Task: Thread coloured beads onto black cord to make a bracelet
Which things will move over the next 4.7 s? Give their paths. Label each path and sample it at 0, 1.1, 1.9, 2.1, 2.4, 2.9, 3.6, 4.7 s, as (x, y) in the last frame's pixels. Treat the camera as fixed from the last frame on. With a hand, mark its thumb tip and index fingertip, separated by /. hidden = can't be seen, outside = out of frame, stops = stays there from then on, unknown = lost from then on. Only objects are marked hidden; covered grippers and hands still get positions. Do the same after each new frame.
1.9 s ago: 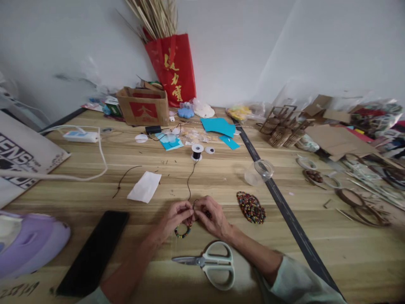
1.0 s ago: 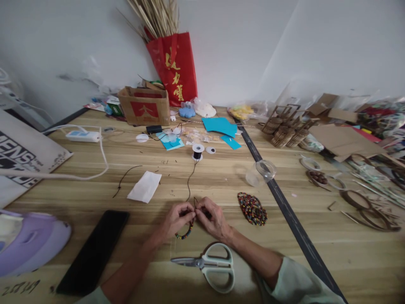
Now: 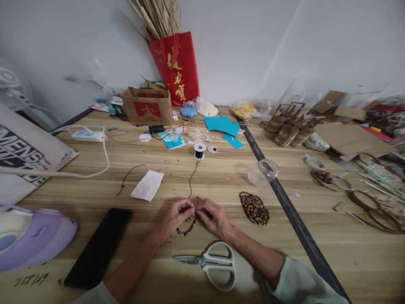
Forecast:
multicoloured bead bracelet: (187, 232) (187, 228) (188, 227) (188, 226) (188, 226) (188, 226) (189, 218) (191, 215)

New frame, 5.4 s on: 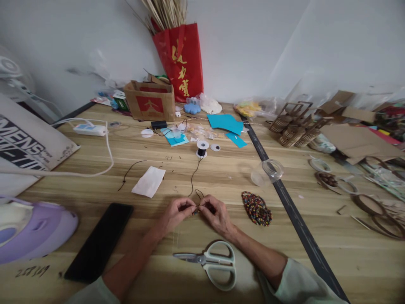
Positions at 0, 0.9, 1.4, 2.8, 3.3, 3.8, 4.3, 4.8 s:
multicoloured bead bracelet: (194, 213) (193, 217) (192, 223) (189, 220) stops
left hand: (197, 209)/(195, 210) (198, 209)/(194, 210) (198, 210)/(195, 212) (190, 210)/(194, 213) (190, 211)/(196, 213) (188, 210)/(193, 215) (187, 214)/(192, 215) (185, 214)/(189, 217)

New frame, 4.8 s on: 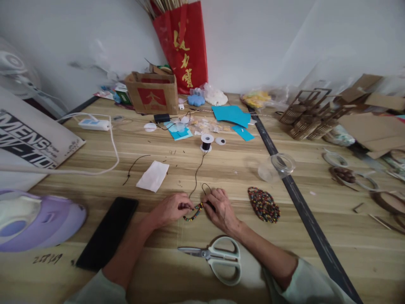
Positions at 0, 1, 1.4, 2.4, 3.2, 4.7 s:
left hand: (189, 209)/(194, 212) (187, 208)/(191, 212) (187, 209)/(191, 212) (183, 209)/(188, 213) (182, 211)/(186, 214) (181, 216)/(185, 221)

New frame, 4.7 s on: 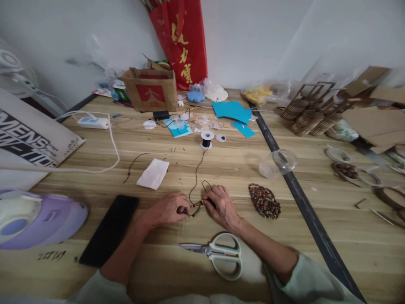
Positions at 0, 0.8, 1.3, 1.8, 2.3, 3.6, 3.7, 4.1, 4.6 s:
left hand: (182, 213)/(186, 218) (188, 214)/(188, 218) (192, 214)/(191, 217) (195, 212)/(193, 214) (195, 210)/(195, 214) (197, 209)/(200, 209) (197, 208)/(200, 209) (199, 207)/(202, 207) (199, 202)/(203, 196)

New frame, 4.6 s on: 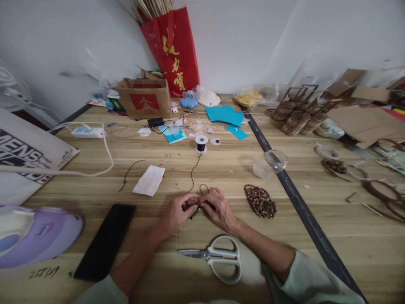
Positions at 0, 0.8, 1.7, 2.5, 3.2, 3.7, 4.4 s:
short black cord: (203, 185) (203, 188) (191, 185) stops
left hand: (195, 206)/(200, 200) (189, 204)/(191, 205) (204, 211)/(203, 210) (205, 209)/(205, 213) (205, 211)/(207, 205) (207, 205)/(208, 206) (206, 211)/(206, 210)
right hand: (202, 203)/(199, 205) (204, 208)/(201, 197) (204, 209)/(201, 210) (211, 207)/(209, 209) stops

